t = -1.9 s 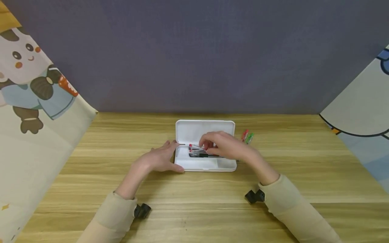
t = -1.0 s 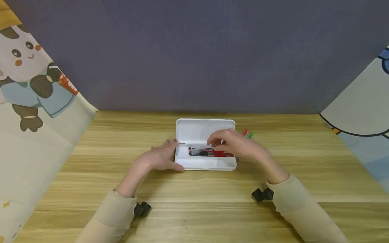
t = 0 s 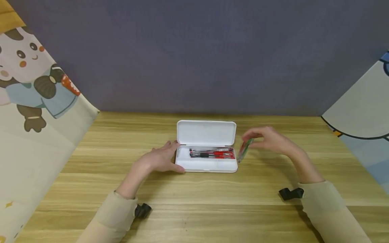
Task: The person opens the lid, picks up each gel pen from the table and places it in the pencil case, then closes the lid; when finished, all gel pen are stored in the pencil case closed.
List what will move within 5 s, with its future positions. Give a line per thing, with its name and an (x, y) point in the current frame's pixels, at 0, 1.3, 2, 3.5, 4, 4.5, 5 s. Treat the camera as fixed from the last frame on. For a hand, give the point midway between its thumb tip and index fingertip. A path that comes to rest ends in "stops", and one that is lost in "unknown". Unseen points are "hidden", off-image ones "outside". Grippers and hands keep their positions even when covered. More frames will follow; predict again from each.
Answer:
green gel pen: (245, 151) (246, 156) (244, 152) (207, 147) (207, 156) (207, 158) (212, 158)
right hand: (249, 144) (250, 157) (252, 155) (207, 149) (206, 157) (207, 159) (211, 154)

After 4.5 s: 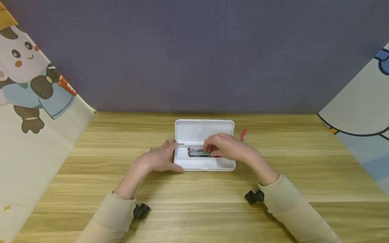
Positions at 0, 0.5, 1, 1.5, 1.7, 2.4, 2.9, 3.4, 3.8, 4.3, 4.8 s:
pinkish-red gel pen: (243, 136) (243, 136) (243, 136) (243, 136) (241, 142) (242, 144) (245, 146) (248, 137) (236, 131) (205, 142) (201, 150)
right hand: (209, 155) (213, 150) (230, 141) (242, 140) (242, 141) (244, 145) (251, 147) (251, 140) (236, 135) (206, 145) (201, 152)

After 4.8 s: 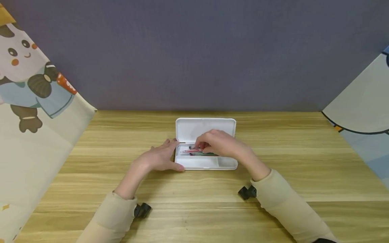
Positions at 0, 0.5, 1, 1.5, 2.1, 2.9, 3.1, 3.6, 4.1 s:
white plastic pencil case: (206, 144) (206, 144) (206, 144) (204, 147) (206, 147) (207, 156) stops
right hand: (201, 152) (206, 141) (226, 117) (227, 121) (227, 132) (224, 158) (224, 160) stops

